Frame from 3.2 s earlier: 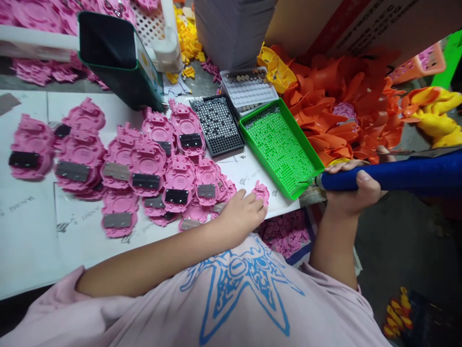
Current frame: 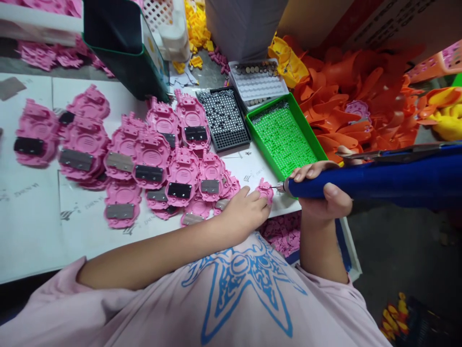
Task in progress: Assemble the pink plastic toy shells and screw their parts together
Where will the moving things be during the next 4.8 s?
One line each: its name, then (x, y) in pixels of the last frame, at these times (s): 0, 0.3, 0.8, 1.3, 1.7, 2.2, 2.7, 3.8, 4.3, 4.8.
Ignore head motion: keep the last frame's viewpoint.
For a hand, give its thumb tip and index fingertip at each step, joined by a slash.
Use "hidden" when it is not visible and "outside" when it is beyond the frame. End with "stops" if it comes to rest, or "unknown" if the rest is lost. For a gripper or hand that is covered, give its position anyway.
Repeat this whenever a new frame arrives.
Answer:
blue electric screwdriver: (375, 183) (370, 184) (375, 194) (439, 231) (426, 170) (419, 166) (422, 166) (373, 187) (372, 190) (410, 166)
pink plastic toy shell: (211, 177) (211, 177) (211, 177) (211, 177) (213, 170) (245, 194) (263, 196) stops
left hand: (263, 212)/(269, 208) (264, 213)/(267, 209) (265, 213)/(267, 210) (265, 236)/(278, 225) (212, 197)/(218, 174) (248, 218)/(252, 205) (262, 215)/(265, 211) stops
right hand: (327, 187)/(319, 174) (308, 190)/(308, 178) (294, 197)/(293, 184) (417, 224)/(410, 212) (363, 167)/(372, 155) (357, 166)/(361, 162) (358, 165)/(364, 155) (313, 192)/(307, 183) (287, 197)/(293, 178) (364, 161)/(366, 154)

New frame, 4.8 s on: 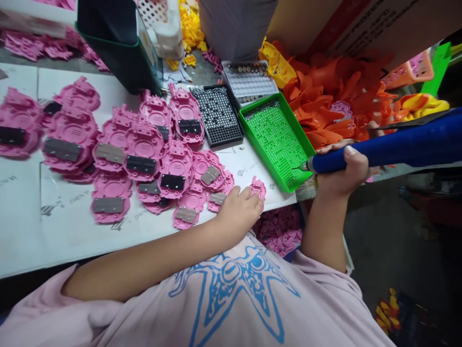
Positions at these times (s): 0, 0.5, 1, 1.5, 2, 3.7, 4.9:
blue electric screwdriver: (386, 150) (384, 147) (384, 149) (356, 173) (349, 169) (381, 154) hidden
pink plastic toy shell: (175, 171) (175, 171) (175, 171) (175, 171) (175, 171) (177, 157) (262, 200)
left hand: (257, 210)/(260, 202) (256, 210)/(260, 203) (256, 210)/(260, 203) (257, 208)/(261, 203) (258, 208)/(261, 203) (173, 184)/(186, 181) (262, 219)/(260, 219)
right hand: (348, 149)/(349, 143) (339, 151)/(350, 139) (352, 150)/(359, 135) (319, 181)/(319, 171) (303, 176)/(301, 170) (348, 156)/(361, 141) unknown

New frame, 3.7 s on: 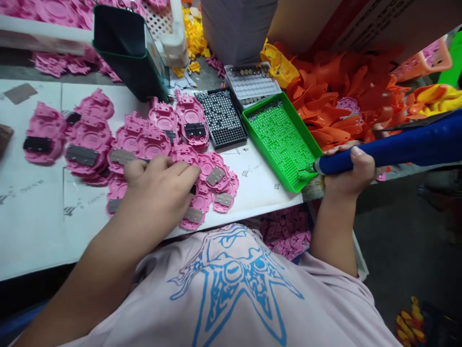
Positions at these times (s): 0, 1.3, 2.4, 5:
blue electric screwdriver: (390, 150) hidden (351, 184) (381, 152)
pink plastic toy shell: (183, 160) (267, 200) (266, 196) (263, 194)
left hand: (180, 186)/(192, 182) (267, 220)/(265, 219) (270, 216)/(267, 216) (265, 215)/(266, 211)

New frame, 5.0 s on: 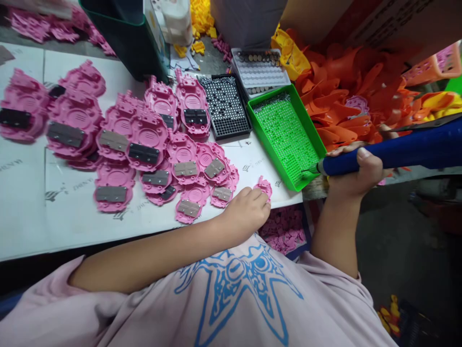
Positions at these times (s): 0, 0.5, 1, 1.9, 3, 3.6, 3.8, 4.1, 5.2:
blue electric screwdriver: (393, 153) (398, 153) (383, 183) (362, 183) (404, 151) (401, 148) (404, 146) (410, 157) (360, 171)
pink plastic toy shell: (212, 164) (212, 164) (212, 164) (212, 164) (213, 156) (230, 172) (250, 179) (262, 189) (264, 189)
left hand: (263, 212)/(265, 208) (264, 211)/(265, 208) (265, 210)/(265, 208) (266, 209)/(265, 207) (224, 179)/(217, 164) (242, 191)/(239, 173) (256, 204)/(262, 188) (261, 210)/(265, 204) (264, 208)/(266, 204)
right hand: (362, 156)/(381, 135) (367, 154)/(380, 136) (376, 183)/(367, 173) (295, 192)/(295, 180) (366, 149)/(374, 137) (361, 149)/(381, 130) (361, 149)/(376, 132) (395, 156)/(385, 149) (305, 177)/(303, 167)

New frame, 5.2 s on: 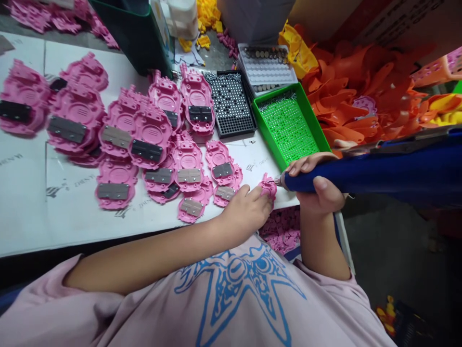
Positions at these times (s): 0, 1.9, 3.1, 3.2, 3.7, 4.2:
blue electric screwdriver: (374, 174) hidden (377, 180) (378, 180) (409, 201) (418, 159)
pink plastic toy shell: (267, 189) (267, 190) (268, 189) (267, 188) (281, 207) hidden
left hand: (267, 209)/(269, 204) (264, 209)/(268, 205) (267, 208)/(269, 204) (268, 208)/(269, 204) (275, 241)/(288, 220) (233, 182)/(233, 168)

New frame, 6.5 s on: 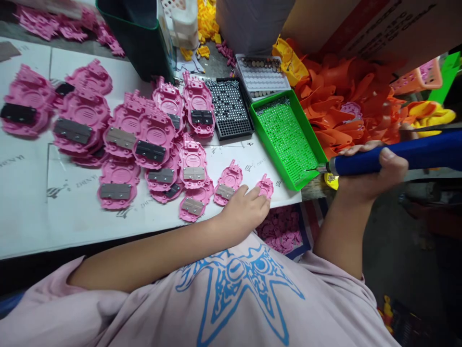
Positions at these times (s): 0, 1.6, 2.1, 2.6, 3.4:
blue electric screwdriver: hidden (370, 169) (380, 160) (387, 155) (388, 155)

